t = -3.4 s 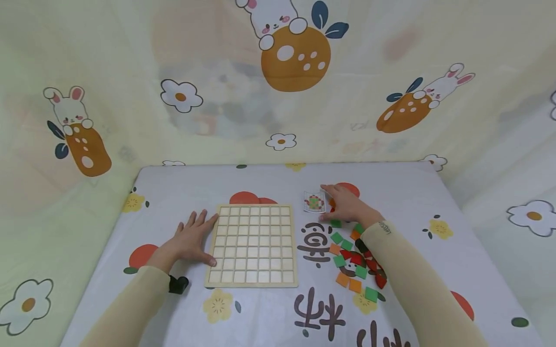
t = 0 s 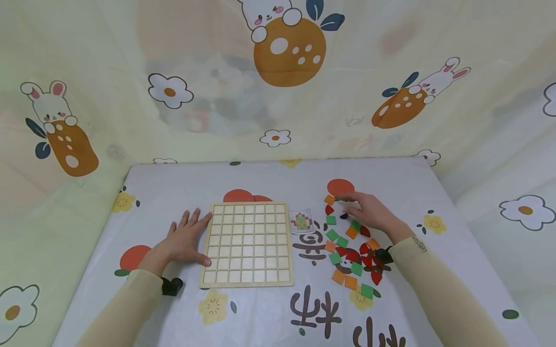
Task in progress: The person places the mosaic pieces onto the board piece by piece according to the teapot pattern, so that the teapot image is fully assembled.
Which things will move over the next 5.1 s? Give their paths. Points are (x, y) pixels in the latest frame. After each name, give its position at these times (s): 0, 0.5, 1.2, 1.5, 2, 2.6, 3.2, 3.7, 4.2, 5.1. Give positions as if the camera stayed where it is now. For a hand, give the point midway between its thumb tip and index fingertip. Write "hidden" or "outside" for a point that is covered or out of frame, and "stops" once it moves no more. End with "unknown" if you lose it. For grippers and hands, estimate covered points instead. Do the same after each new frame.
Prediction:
blue semicircle tile: (344, 216) (344, 216) (342, 215) (342, 212) (316, 204) (275, 204) (258, 198) (252, 205) (249, 210) (248, 211)
right hand: (348, 205) (349, 216) (348, 216) (348, 213) (326, 206) (286, 205) (270, 199) (263, 205) (260, 209) (261, 210)

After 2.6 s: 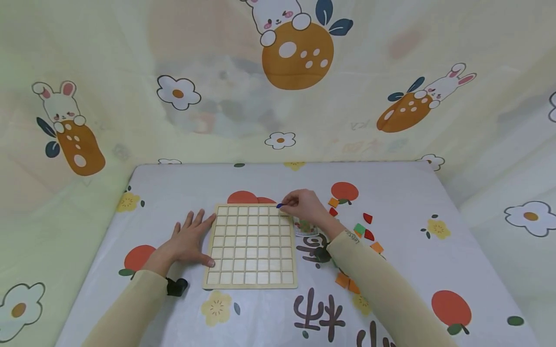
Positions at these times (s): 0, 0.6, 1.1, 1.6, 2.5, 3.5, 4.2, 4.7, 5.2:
blue semicircle tile: (280, 205) (262, 200) (256, 206) (253, 211) stops
right hand: (291, 207) (274, 200) (267, 206) (264, 211) (265, 212) (270, 211) (305, 198) (344, 203) (343, 208)

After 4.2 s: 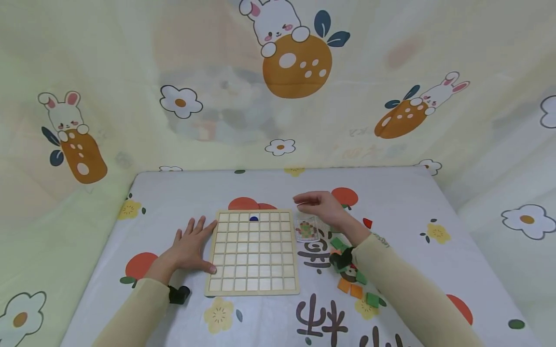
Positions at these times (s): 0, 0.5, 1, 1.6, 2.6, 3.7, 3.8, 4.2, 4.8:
red quarter-circle tile: (333, 218) (333, 218) (333, 218) (333, 217) (324, 207) (257, 214) (253, 215) (246, 222) (244, 225)
right hand: (305, 203) (344, 208) (343, 212) (340, 214) (331, 207) (268, 214) (265, 215) (257, 222) (254, 224)

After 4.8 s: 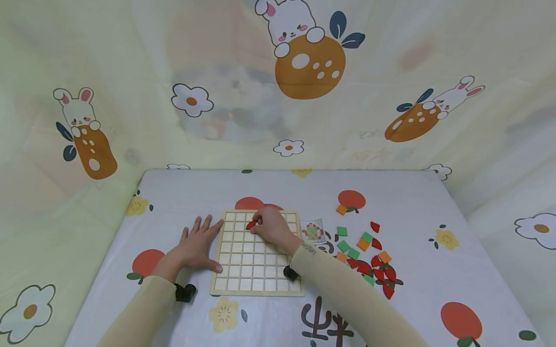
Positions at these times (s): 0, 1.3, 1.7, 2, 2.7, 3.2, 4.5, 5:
right hand: (260, 225) (261, 225) (264, 223) (279, 219) (344, 210) (369, 221) (371, 247) (373, 245)

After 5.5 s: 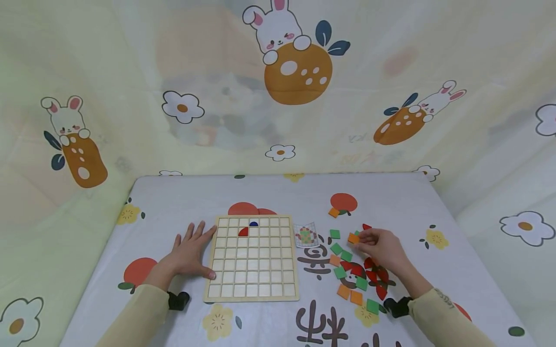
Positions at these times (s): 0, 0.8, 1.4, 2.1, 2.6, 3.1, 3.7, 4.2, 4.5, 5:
orange square tile: (354, 238) (303, 232) (270, 231) (257, 231) stops
right hand: (362, 239) (313, 232) (282, 230) (268, 228) (268, 229) (267, 228) (266, 228) (266, 228) (271, 225) (313, 219)

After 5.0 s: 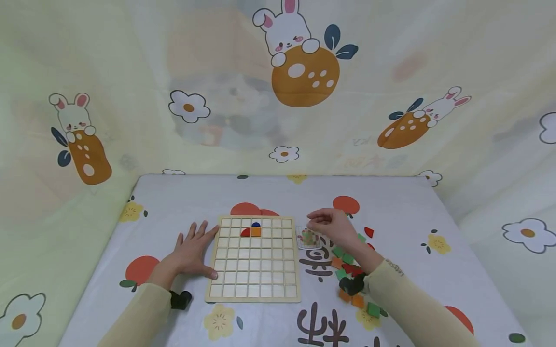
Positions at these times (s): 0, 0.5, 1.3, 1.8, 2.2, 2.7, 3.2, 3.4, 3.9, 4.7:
red quarter-circle tile: hidden (371, 249) (371, 249) (371, 249) (371, 248) (368, 242) (330, 227) (310, 224) (278, 225) (268, 231)
right hand: (316, 221) (369, 232) (379, 244) (377, 246) (376, 246) (373, 241) (338, 226) (318, 224) (286, 225) (276, 230)

